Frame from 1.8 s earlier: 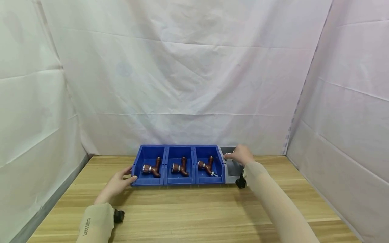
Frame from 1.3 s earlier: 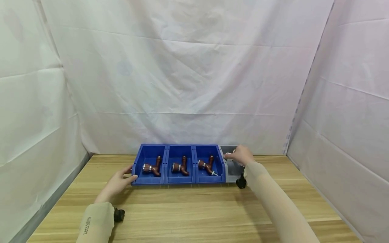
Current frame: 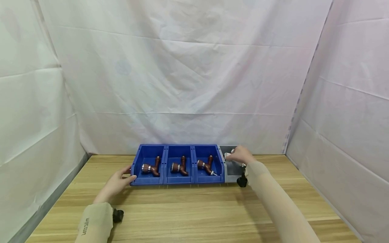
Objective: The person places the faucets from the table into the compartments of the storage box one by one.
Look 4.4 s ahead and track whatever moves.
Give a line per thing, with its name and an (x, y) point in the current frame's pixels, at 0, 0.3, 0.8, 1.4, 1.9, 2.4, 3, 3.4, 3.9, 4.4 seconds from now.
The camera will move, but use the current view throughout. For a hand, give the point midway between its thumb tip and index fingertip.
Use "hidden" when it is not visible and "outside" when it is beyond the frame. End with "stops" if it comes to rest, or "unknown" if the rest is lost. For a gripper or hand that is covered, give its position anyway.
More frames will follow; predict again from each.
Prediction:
white faucet: (231, 155) (232, 157) (232, 157) (232, 158) (231, 159) (231, 160) (230, 160) stops

